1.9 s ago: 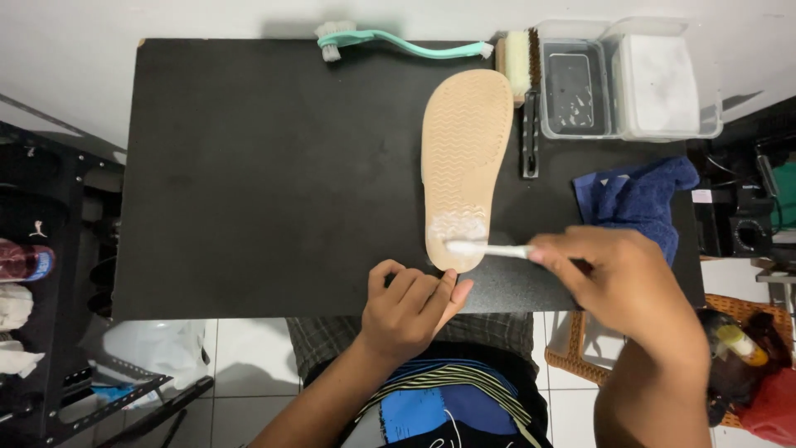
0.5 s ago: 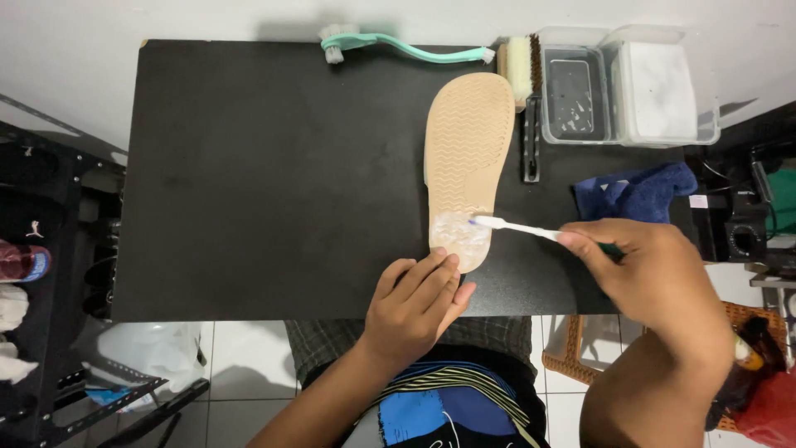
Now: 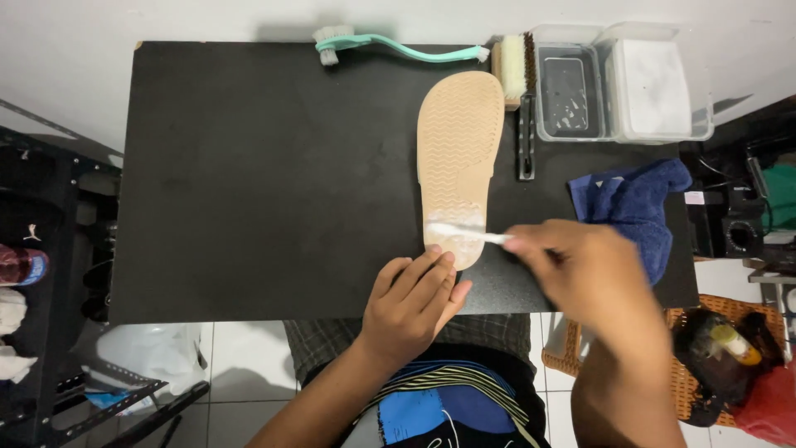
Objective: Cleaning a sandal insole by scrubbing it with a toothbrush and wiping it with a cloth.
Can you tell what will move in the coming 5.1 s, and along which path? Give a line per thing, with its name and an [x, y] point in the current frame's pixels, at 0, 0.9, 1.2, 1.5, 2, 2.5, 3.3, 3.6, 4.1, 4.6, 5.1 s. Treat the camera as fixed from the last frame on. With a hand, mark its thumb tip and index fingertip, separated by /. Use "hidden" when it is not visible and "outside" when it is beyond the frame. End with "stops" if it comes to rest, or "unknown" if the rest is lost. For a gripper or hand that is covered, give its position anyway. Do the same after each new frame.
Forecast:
white toothbrush with green grip: [495, 238] [501, 245] [513, 249] [522, 252] [531, 219] [498, 220] [518, 228] [517, 235] [503, 240] [529, 241] [513, 248]
right hand: [509, 245]/[507, 238] [520, 256]/[515, 247] [533, 257]/[530, 251] [544, 264]/[533, 252] [553, 225]/[548, 222] [517, 223]/[514, 222] [539, 238]/[535, 229] [536, 246]/[533, 238] [520, 247]/[513, 241] [550, 249]/[543, 242] [531, 255]/[524, 249]

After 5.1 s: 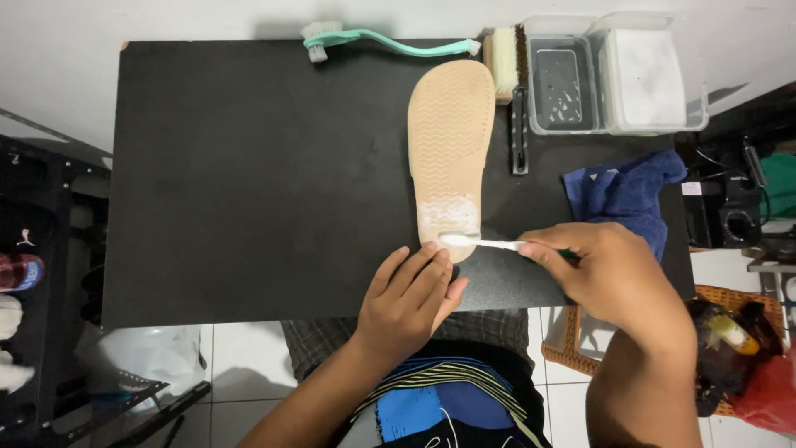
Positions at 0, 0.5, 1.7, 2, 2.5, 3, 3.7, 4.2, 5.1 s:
white toothbrush with green grip: [507, 245] [534, 250] [487, 226] [516, 242] [483, 215] [514, 210] [513, 219] [518, 224] [525, 220]
left hand: [464, 273]/[449, 262] [464, 272]/[447, 269] [466, 273]/[448, 262] [465, 275]/[447, 268] [468, 276]/[449, 265] [467, 276]/[449, 267] [467, 277]/[448, 264] [468, 277]/[449, 266] [457, 252]/[455, 256]
right hand: [525, 252]/[519, 246] [555, 257]/[549, 248] [505, 234]/[498, 226] [532, 250]/[529, 242] [500, 217]/[497, 215] [532, 214]/[531, 214] [531, 229]/[528, 222] [535, 229]/[530, 226] [542, 225]/[539, 224]

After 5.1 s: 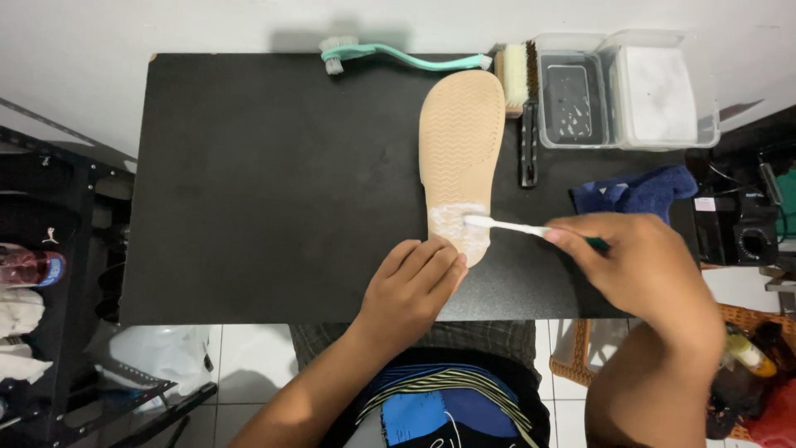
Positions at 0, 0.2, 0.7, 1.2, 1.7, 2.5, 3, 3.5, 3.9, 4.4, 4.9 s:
white toothbrush with green grip: [532, 230] [504, 232] [514, 217] [497, 234] [519, 242] [534, 244] [531, 231] [513, 216] [532, 214] [530, 222] [492, 234]
right hand: [550, 236]/[547, 235] [525, 236]/[521, 230] [533, 222]/[532, 218] [514, 242]/[515, 233] [535, 247]/[535, 241] [561, 258]/[547, 244] [549, 239]/[541, 230] [529, 222]/[528, 218] [547, 223]/[544, 213] [547, 229]/[543, 223] [506, 241]/[504, 235]

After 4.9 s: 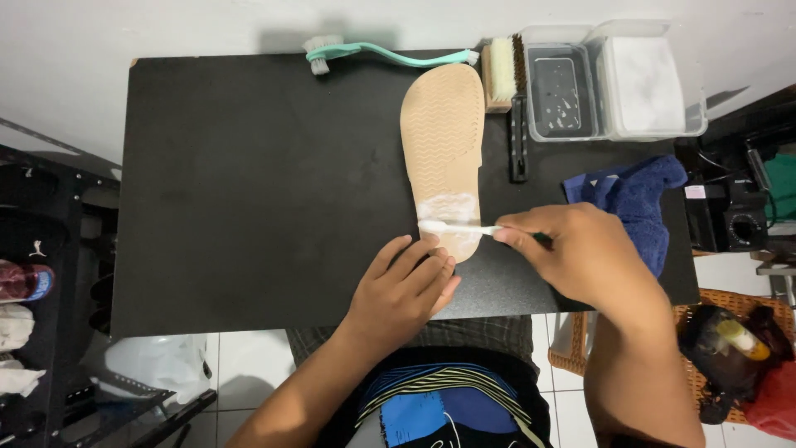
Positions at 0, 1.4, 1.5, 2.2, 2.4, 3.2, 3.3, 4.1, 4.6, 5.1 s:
white toothbrush with green grip: [485, 230] [522, 243] [513, 247] [506, 259] [533, 248] [522, 220] [516, 221] [512, 231] [523, 209] [490, 227]
beige sandal: [444, 162] [446, 160] [446, 160] [443, 158] [443, 159] [444, 160] [445, 159] [442, 167] [439, 169] [432, 190]
left hand: [457, 270]/[448, 267] [456, 267]/[446, 266] [457, 265]/[445, 263] [451, 270]/[428, 279] [449, 262]/[445, 247] [449, 245]/[447, 251] [465, 261]/[444, 251] [452, 144]/[468, 132] [450, 149]/[474, 136] [448, 172]/[469, 168]
right hand: [499, 237]/[496, 230] [534, 250]/[531, 243] [531, 256]/[521, 250] [521, 264]/[517, 259] [553, 258]/[540, 249] [539, 229]/[533, 222] [534, 228]/[529, 226] [528, 236]/[523, 235] [539, 213]/[536, 211] [503, 233]/[504, 228]

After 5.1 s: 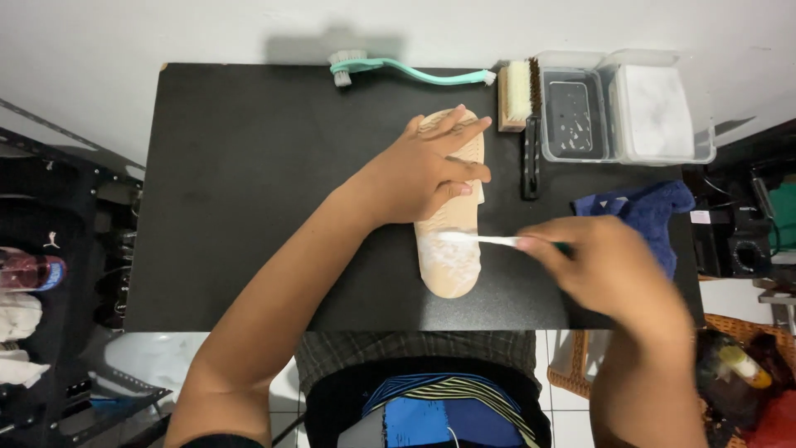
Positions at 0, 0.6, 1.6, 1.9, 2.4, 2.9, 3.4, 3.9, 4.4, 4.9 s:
white toothbrush with green grip: [505, 241] [516, 246] [491, 276] [535, 282] [509, 270] [489, 257] [509, 239] [492, 238] [532, 253] [518, 274]
right hand: [518, 248]/[517, 243] [529, 250]/[531, 250] [505, 282]/[505, 275] [550, 289]/[542, 284] [529, 282]/[514, 274] [500, 265]/[499, 259] [525, 244]/[521, 241] [506, 244]/[504, 240] [549, 262]/[542, 255] [533, 281]/[521, 277]

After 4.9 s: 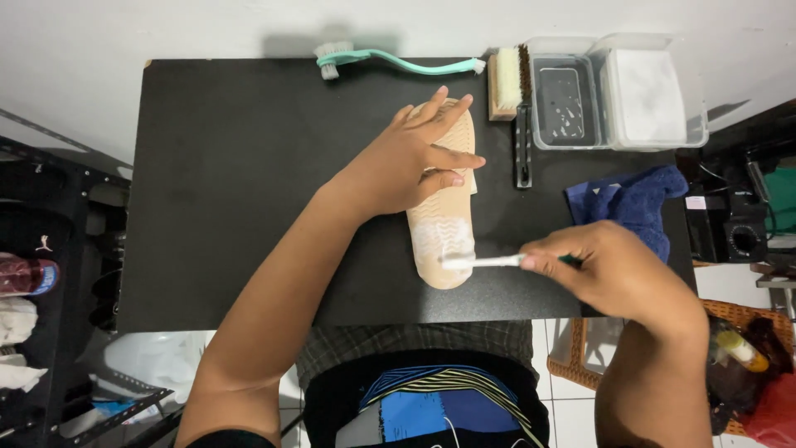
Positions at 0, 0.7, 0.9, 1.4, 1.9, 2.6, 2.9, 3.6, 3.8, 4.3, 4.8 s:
white toothbrush with green grip: [510, 261] [514, 226] [474, 236] [489, 249] [508, 263] [511, 274] [504, 275] [514, 232] [515, 265] [482, 255] [480, 235]
right hand: [525, 268]/[514, 264] [530, 230]/[523, 228] [486, 243]/[485, 238] [500, 254]/[499, 252] [521, 269]/[518, 265] [526, 282]/[518, 277] [520, 284]/[509, 279] [531, 241]/[523, 234] [530, 271]/[518, 266] [494, 260]/[489, 261] [492, 239]/[488, 240]

